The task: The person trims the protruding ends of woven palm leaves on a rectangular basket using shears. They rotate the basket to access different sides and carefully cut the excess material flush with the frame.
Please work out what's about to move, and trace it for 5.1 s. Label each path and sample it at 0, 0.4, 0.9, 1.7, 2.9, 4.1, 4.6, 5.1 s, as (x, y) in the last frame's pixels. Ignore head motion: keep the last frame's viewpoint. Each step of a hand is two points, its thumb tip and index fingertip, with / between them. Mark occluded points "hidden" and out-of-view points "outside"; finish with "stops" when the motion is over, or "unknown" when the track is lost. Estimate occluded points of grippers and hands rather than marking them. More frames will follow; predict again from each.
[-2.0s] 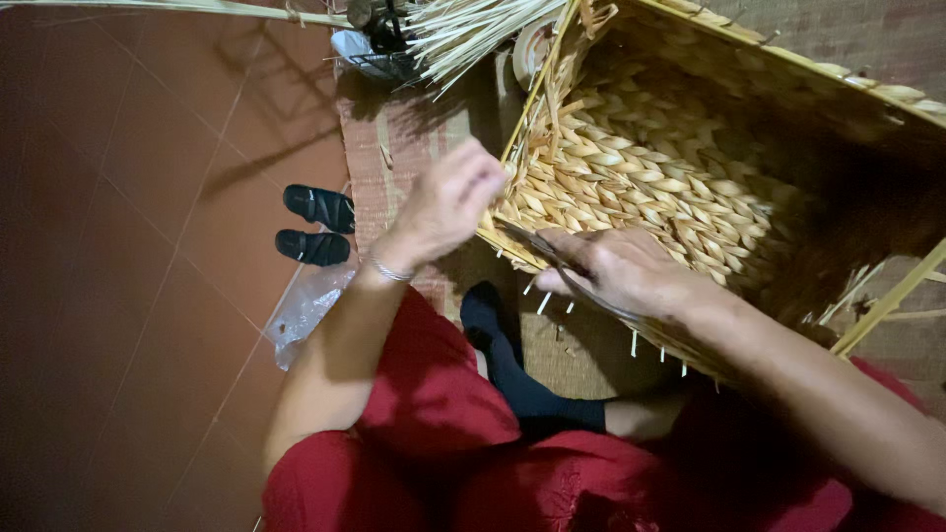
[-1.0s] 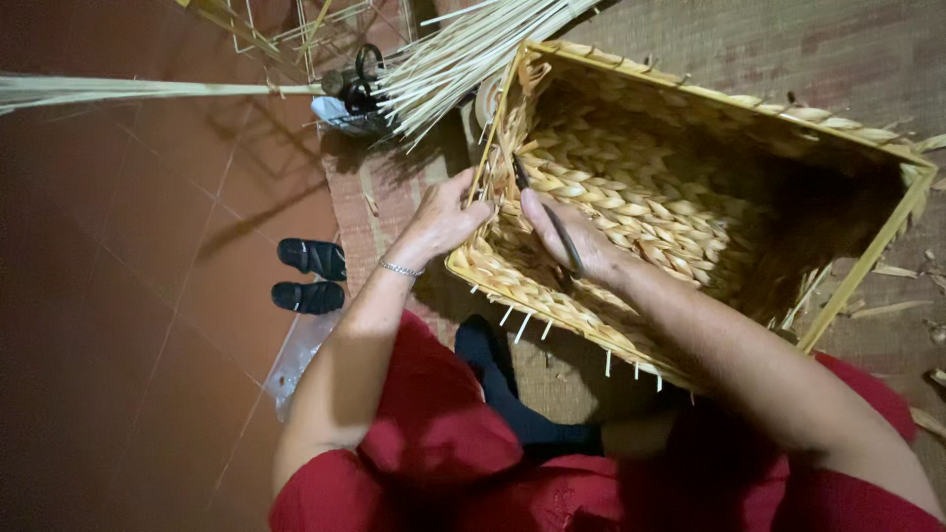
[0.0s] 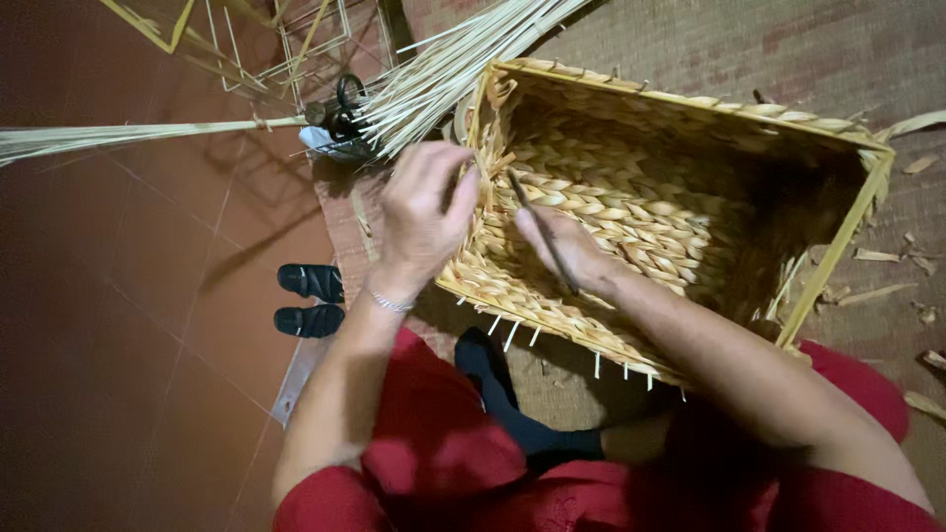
rectangular woven basket: (658, 222) (656, 228) (658, 233) (641, 220) (658, 189) stops
black metal shears: (541, 229) (530, 244) (525, 246) (593, 206) (638, 137) (639, 155) (590, 139) (588, 138)
left hand: (472, 173)/(466, 154) (519, 165)/(513, 166) (534, 161)/(531, 165) (350, 179)/(356, 148) (559, 85)/(565, 86) (536, 103)/(528, 105) (541, 111)/(537, 96) (546, 108)/(537, 90)
right hand: (521, 212)/(518, 218) (503, 222)/(509, 201) (503, 221)/(510, 216) (557, 198)/(580, 182) (586, 125)/(605, 125) (595, 154)/(626, 151) (554, 141)/(584, 112) (552, 146)/(584, 109)

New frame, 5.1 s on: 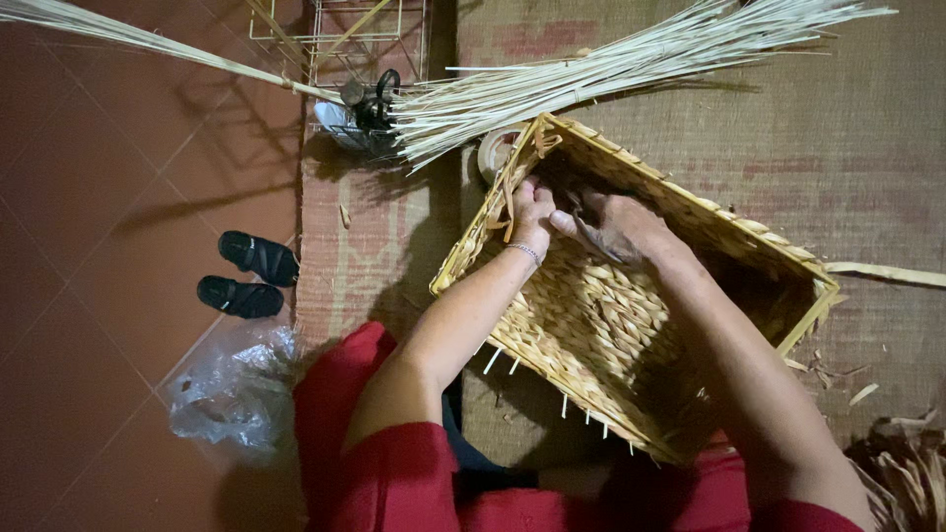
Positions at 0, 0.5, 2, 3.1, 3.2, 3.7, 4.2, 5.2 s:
black metal shears: (588, 228) (574, 222) (576, 215) (691, 285) (689, 283) (675, 281) (631, 234) (621, 255)
left hand: (549, 194)/(545, 177) (546, 200)/(542, 176) (538, 176)/(533, 187) (581, 194)/(586, 177) (582, 194)/(583, 178) (573, 190)/(577, 186) (559, 192)/(558, 191) (570, 229)/(567, 235)
right hand: (560, 223)/(587, 204) (561, 219)/(574, 201) (550, 208)/(584, 212) (674, 286)/(683, 267) (669, 284)/(680, 273) (652, 276)/(664, 268) (598, 217)/(613, 238) (596, 251)/(614, 256)

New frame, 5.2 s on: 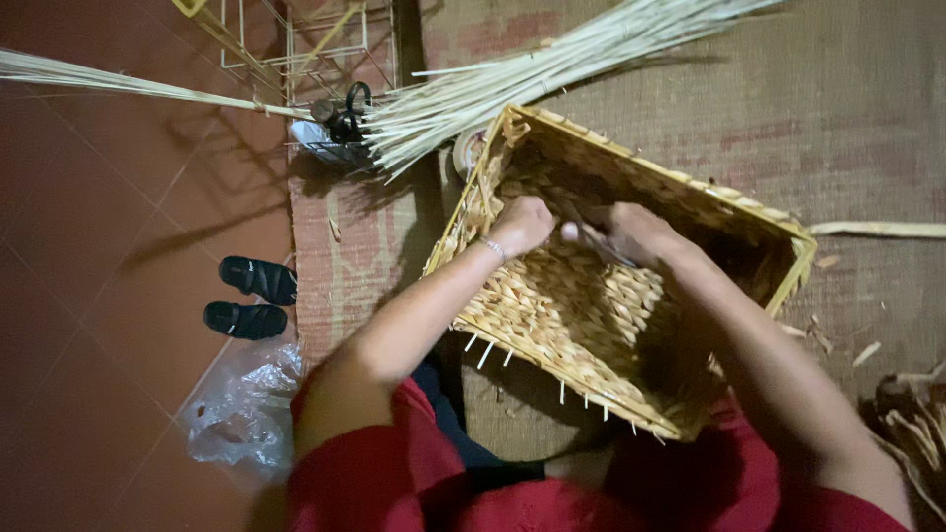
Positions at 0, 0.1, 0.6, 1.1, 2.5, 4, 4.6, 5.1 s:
rectangular woven basket: (613, 273) (613, 273) (613, 273) (613, 273) (596, 272) stops
black metal shears: (596, 236) (615, 257) (900, 312) (846, 357) (728, 307) (886, 332) (843, 268) (831, 260)
left hand: (547, 216)/(545, 223) (538, 252)/(548, 249) (430, 202)/(430, 181) (680, 275)/(676, 276) (725, 260)/(695, 272) (742, 248)/(735, 260) (722, 251)/(723, 258) (715, 248)/(720, 256)
right hand: (570, 236)/(591, 238) (594, 270)/(605, 240) (921, 333)/(865, 282) (900, 362)/(792, 340) (747, 285)/(697, 294) (856, 332)/(863, 277) (812, 276)/(803, 281) (778, 267)/(814, 286)

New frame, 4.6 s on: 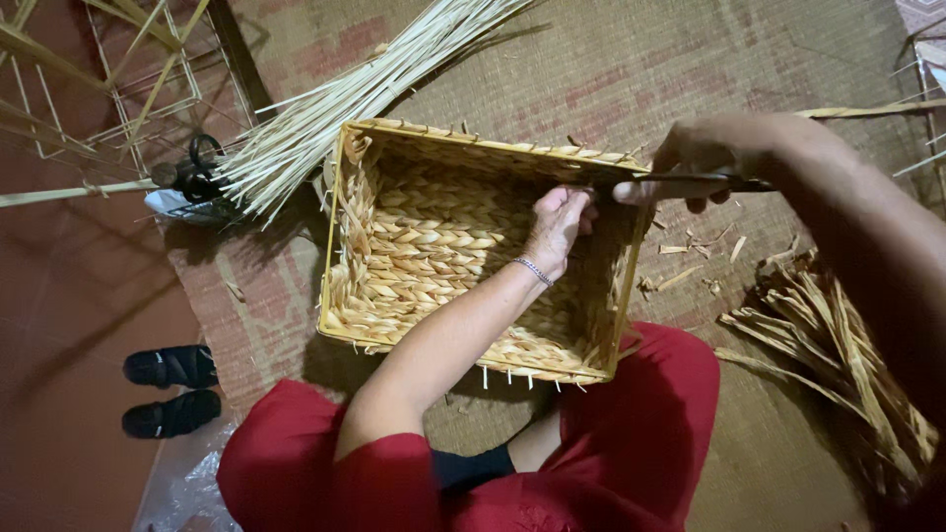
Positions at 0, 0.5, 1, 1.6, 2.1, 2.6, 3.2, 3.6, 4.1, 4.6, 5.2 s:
rectangular woven basket: (483, 251) (480, 254) (477, 259) (499, 241) (505, 236) (519, 235) (523, 236) (519, 248) (515, 187) (504, 187) (589, 203)
black metal shears: (677, 180) (660, 177) (650, 186) (746, 231) (755, 400) (736, 373) (675, 301) (714, 290) (621, 280) (652, 261) (774, 266)
left hand: (587, 193)/(592, 199) (580, 193)/(589, 198) (576, 194)/(584, 203) (541, 230)/(532, 239) (606, 342)/(596, 320) (593, 356)/(588, 321) (577, 349)/(578, 344) (532, 340)/(534, 336) (479, 329)/(479, 284) (508, 238)/(506, 263) (500, 259)/(523, 241)
right hand: (653, 196)/(652, 202) (617, 199)/(659, 205) (613, 210)/(660, 205) (715, 251)/(703, 206) (739, 428)/(741, 365) (720, 381)/(712, 364) (651, 314)/(660, 293) (679, 304)/(695, 273) (605, 279)/(596, 269) (627, 252)/(629, 234) (728, 253)/(739, 212)

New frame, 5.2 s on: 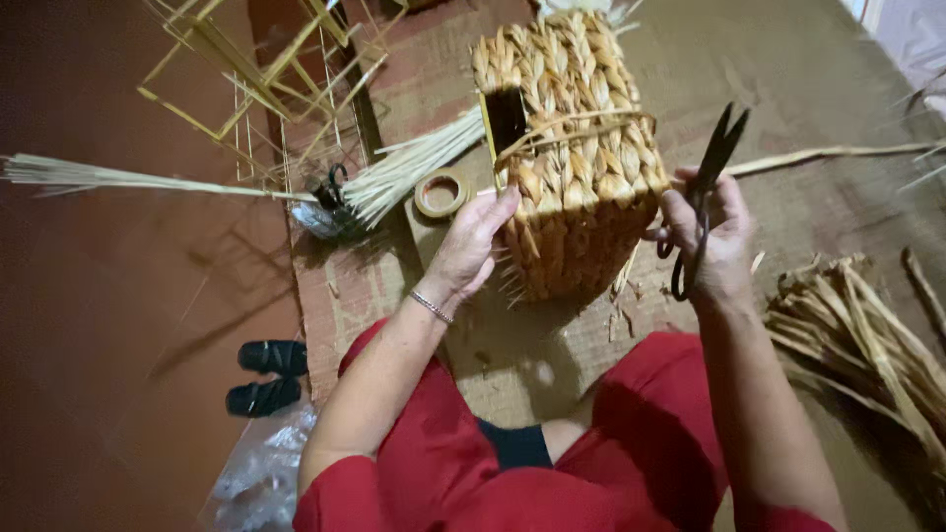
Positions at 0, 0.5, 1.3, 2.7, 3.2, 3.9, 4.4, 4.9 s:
rectangular woven basket: (573, 155) (550, 135) stops
black metal shears: (702, 199) (665, 312) (559, 299) (545, 295) (607, 262) (578, 223) (580, 235) (608, 219)
left hand: (515, 189)/(533, 190) (512, 267)/(485, 253) (490, 273)/(500, 277) (483, 289)/(489, 296) (497, 191)/(479, 189) (487, 194)/(482, 184) (433, 156)/(435, 141) (482, 147)/(478, 144)
right hand: (668, 188)/(677, 167) (645, 312)/(642, 276) (562, 305)/(531, 304) (528, 312)/(523, 285) (586, 308)/(583, 224) (590, 223)/(537, 174) (562, 273)/(558, 191) (579, 272)/(577, 177)

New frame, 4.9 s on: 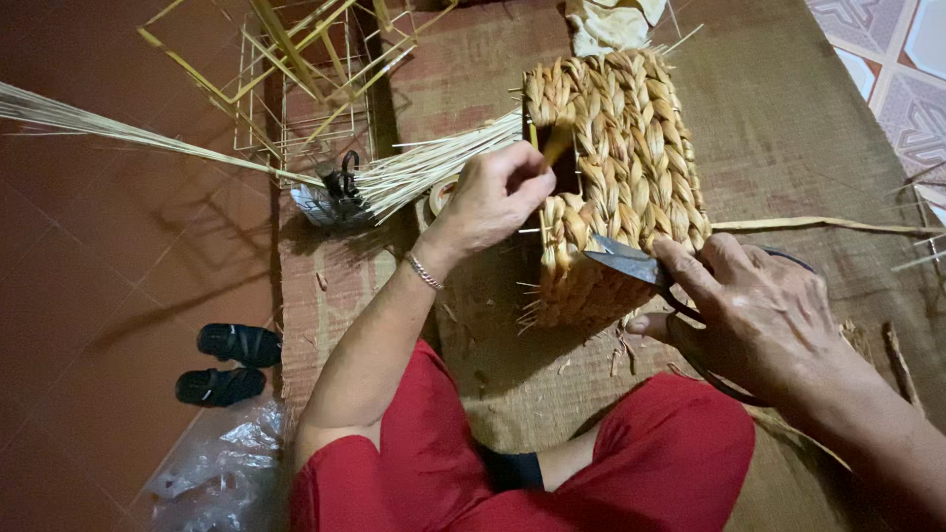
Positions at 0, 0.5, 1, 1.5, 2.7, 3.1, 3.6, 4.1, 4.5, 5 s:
rectangular woven basket: (615, 180) (615, 180) (615, 180) (615, 180) (618, 212) (617, 222) (561, 215) (515, 208) (513, 225) (548, 236)
black metal shears: (677, 284) (651, 249) (630, 249) (761, 261) (731, 312) (723, 346) (588, 337) (647, 303) (645, 294) (714, 294)
left hand: (551, 184)/(544, 180) (533, 165)/(539, 162) (555, 174)/(561, 172) (437, 207)/(426, 184) (581, 234)/(582, 225) (572, 251)/(559, 224) (476, 163)/(487, 175) (391, 177)/(394, 190) (390, 181)/(397, 179) (432, 236)/(437, 236)
right hand: (638, 330)/(649, 235) (609, 295)/(631, 207) (633, 248)/(615, 198) (725, 261)/(732, 217) (695, 299)/(704, 295) (685, 342)/(701, 330) (565, 356)/(593, 299) (632, 286)/(631, 279) (626, 284)/(625, 270) (690, 285)/(700, 266)

